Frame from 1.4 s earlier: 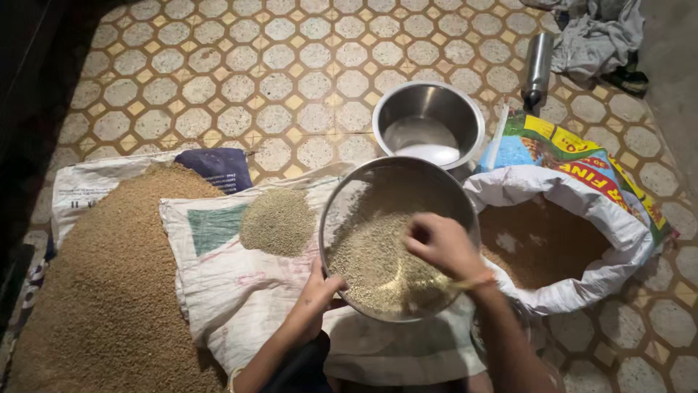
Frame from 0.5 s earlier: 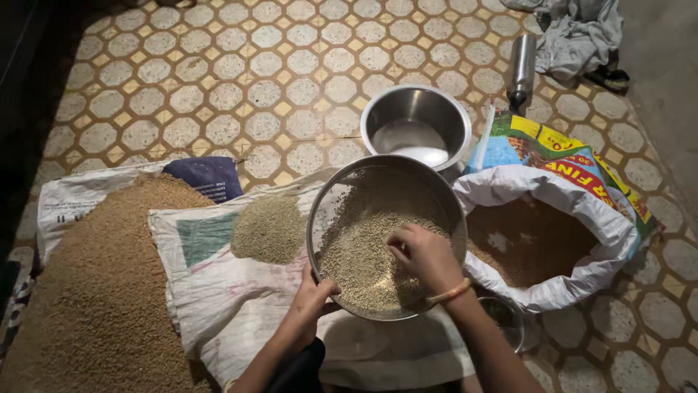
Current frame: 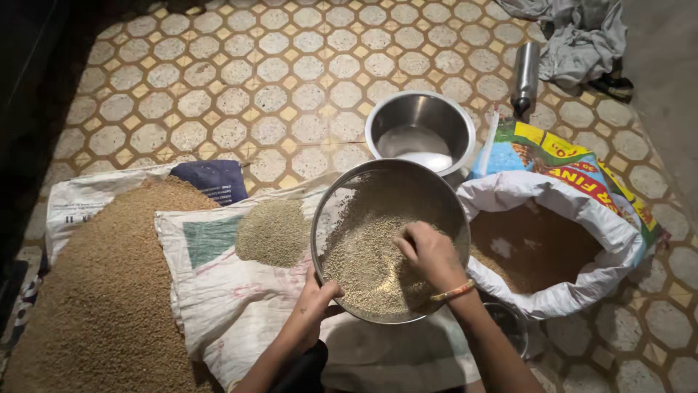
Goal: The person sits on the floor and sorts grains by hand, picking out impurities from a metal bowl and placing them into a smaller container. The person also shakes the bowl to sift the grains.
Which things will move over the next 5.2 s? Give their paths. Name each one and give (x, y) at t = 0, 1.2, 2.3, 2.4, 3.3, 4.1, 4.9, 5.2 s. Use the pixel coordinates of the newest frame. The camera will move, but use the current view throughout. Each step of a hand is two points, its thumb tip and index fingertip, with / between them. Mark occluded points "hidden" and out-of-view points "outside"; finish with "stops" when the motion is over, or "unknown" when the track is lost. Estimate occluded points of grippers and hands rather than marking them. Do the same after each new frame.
right hand: (395, 241)/(405, 238) (415, 249)/(420, 242) (380, 250)/(384, 245) (378, 251)/(382, 247) (383, 252)/(385, 250) (414, 239)/(417, 236) (419, 223)/(436, 206) (362, 236)/(365, 214)

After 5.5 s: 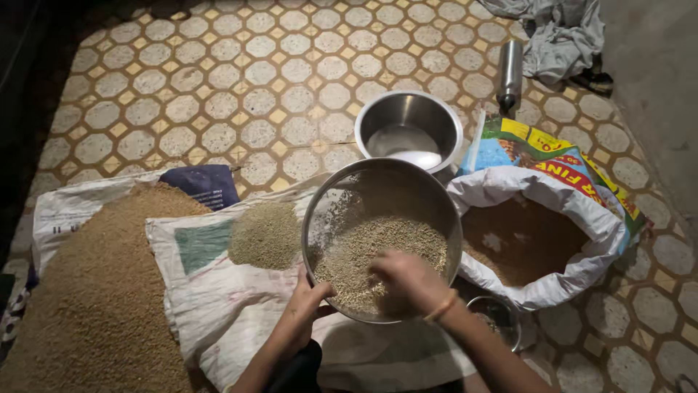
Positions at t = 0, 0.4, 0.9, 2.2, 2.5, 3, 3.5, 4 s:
right hand: (382, 279)/(371, 275) (421, 223)/(423, 209) (374, 290)/(359, 278) (354, 267)/(338, 254) (410, 223)/(403, 207) (374, 259)/(375, 252) (372, 255)/(378, 251) (368, 256)/(376, 250)

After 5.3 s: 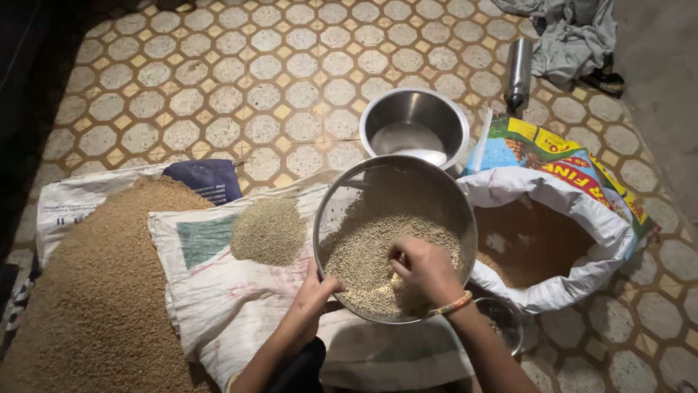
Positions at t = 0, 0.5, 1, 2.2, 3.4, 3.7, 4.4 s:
right hand: (391, 260)/(394, 256) (398, 251)/(402, 248) (386, 264)/(393, 261) (427, 251)/(425, 234) (367, 208)/(376, 197) (357, 215)/(362, 203) (375, 210)/(378, 200)

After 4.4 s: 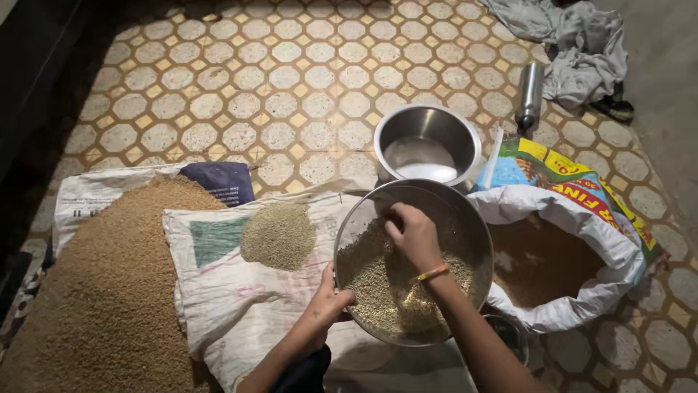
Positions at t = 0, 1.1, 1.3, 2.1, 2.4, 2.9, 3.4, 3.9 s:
round metal sieve with grains: (413, 262) (390, 238) (393, 242) (405, 258) stops
left hand: (353, 296)/(343, 260) (345, 286)/(329, 257) (345, 290)/(329, 259) (348, 297)/(338, 258) stops
right hand: (387, 223)/(391, 213) (474, 282)/(475, 272) (462, 270)/(467, 260) (446, 215)/(436, 194) (436, 250)/(420, 233) (389, 279)/(373, 258) (378, 275)/(361, 251) (402, 307)/(394, 300)

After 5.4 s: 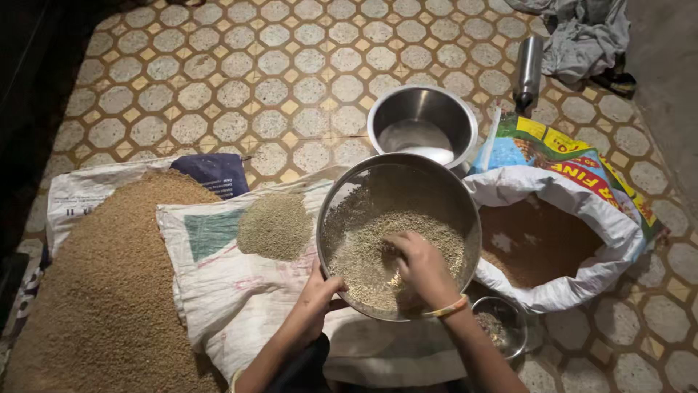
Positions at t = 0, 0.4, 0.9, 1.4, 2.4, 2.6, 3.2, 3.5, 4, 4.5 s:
right hand: (396, 262)/(384, 241) (402, 263)/(390, 247) (403, 236)/(392, 220) (381, 278)/(371, 270) (381, 273)/(382, 265) (383, 275)/(382, 267) (397, 279)/(387, 271) (408, 277)/(402, 272) (424, 245)/(434, 224) (388, 281)/(383, 273)

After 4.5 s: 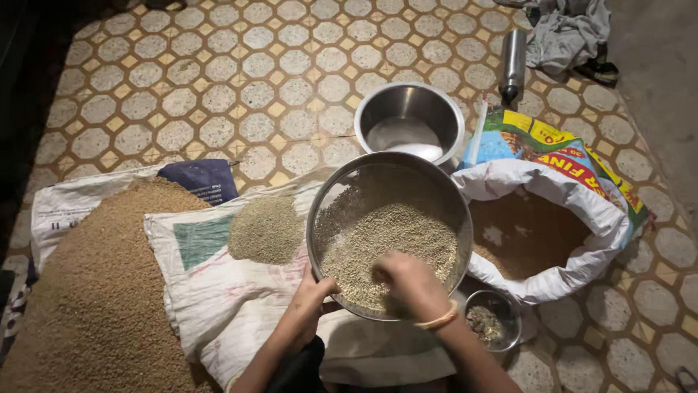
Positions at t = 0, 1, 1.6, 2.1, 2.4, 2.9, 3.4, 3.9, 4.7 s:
round metal sieve with grains: (389, 236) (388, 237) (392, 226) (402, 224) (401, 224) (395, 222) (364, 200) (342, 186) (348, 189)
left hand: (336, 284)/(330, 257) (335, 286)/(328, 255) (340, 279)/(329, 249) (348, 275)/(338, 248) (347, 276)/(337, 247) (344, 275)/(336, 250) (322, 266)/(315, 252) (306, 259)/(304, 259) (310, 261)/(307, 260)
right hand: (382, 281)/(377, 274) (385, 285)/(377, 274) (431, 253)/(424, 239) (383, 285)/(388, 279) (389, 277)/(394, 271) (419, 264)/(426, 261) (446, 259)/(454, 262) (454, 253)/(459, 250) (465, 244)/(466, 238)

